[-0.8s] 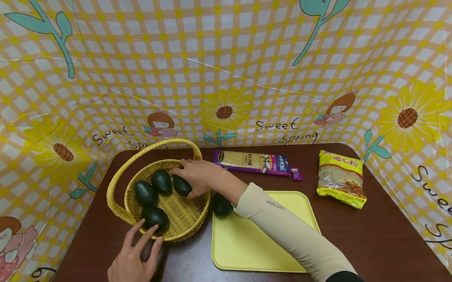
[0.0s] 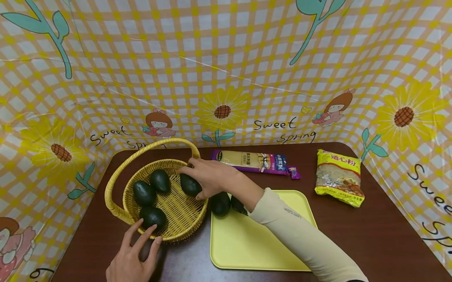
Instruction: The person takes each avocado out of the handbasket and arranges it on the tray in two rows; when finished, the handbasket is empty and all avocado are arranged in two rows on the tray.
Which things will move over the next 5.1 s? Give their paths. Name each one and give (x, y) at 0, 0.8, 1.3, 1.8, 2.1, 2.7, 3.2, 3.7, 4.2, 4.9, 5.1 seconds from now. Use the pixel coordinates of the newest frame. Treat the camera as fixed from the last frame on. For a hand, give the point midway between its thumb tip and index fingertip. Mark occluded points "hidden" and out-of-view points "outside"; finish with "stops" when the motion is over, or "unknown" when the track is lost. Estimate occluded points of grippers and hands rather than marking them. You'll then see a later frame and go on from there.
dark green avocado: (190, 185) (202, 184) (209, 184) (217, 184) (223, 184) (238, 185) (245, 186) (252, 190) (257, 194) (267, 199) (270, 199)
right hand: (198, 186) (210, 185) (216, 184) (225, 184) (230, 185) (245, 185) (252, 187) (259, 190) (265, 192) (274, 197) (276, 198)

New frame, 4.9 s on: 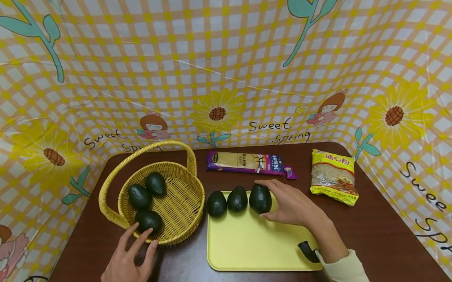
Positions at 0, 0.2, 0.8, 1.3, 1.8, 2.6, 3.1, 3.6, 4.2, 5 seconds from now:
right hand: (270, 197) (272, 198) (275, 201) (273, 200) (274, 201) (271, 197) (262, 197) (252, 199) (235, 202) (213, 202)

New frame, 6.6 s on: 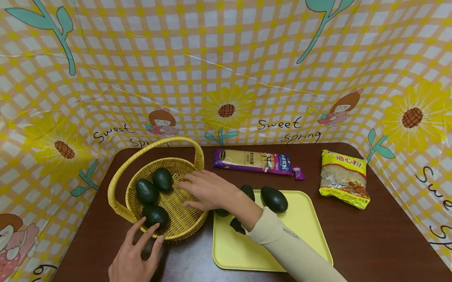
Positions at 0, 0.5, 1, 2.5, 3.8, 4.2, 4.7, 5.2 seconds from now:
right hand: (191, 195) (185, 190) (179, 186) (175, 179) (173, 181) stops

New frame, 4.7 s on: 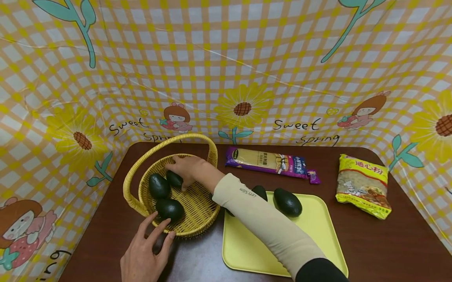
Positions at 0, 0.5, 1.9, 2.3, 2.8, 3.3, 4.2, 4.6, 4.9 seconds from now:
dark green avocado: (175, 179) (177, 179) (188, 187) (194, 191) (205, 192) (216, 195) (226, 210) (232, 222) (235, 231)
right hand: (186, 179) (187, 180) (197, 187) (203, 191) (213, 194) (224, 196) (235, 212) (241, 221) (244, 230)

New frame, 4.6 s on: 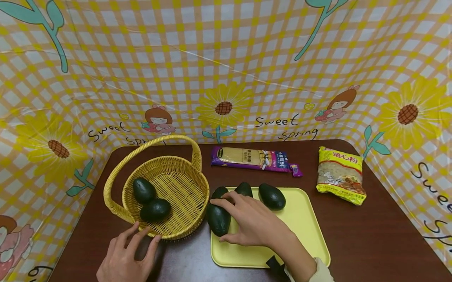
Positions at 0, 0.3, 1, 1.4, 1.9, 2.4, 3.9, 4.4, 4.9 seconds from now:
dark green avocado: (218, 219) (221, 227) (222, 238) stops
right hand: (227, 217) (230, 226) (231, 237) (231, 237) (232, 237) (232, 236) (215, 214) (200, 208) (191, 206)

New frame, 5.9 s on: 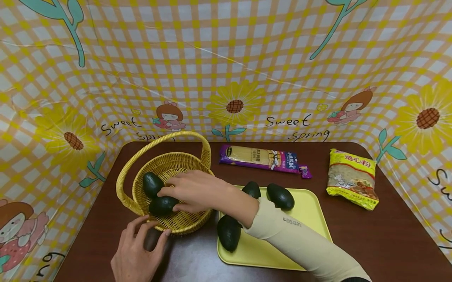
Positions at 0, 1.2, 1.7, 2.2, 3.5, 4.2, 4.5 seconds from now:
dark green avocado: (163, 206) (161, 206) (160, 206) (163, 207) (168, 207) (175, 203) (178, 202)
right hand: (180, 202) (174, 206) (174, 208) (178, 210) (182, 209) (187, 205) (189, 202)

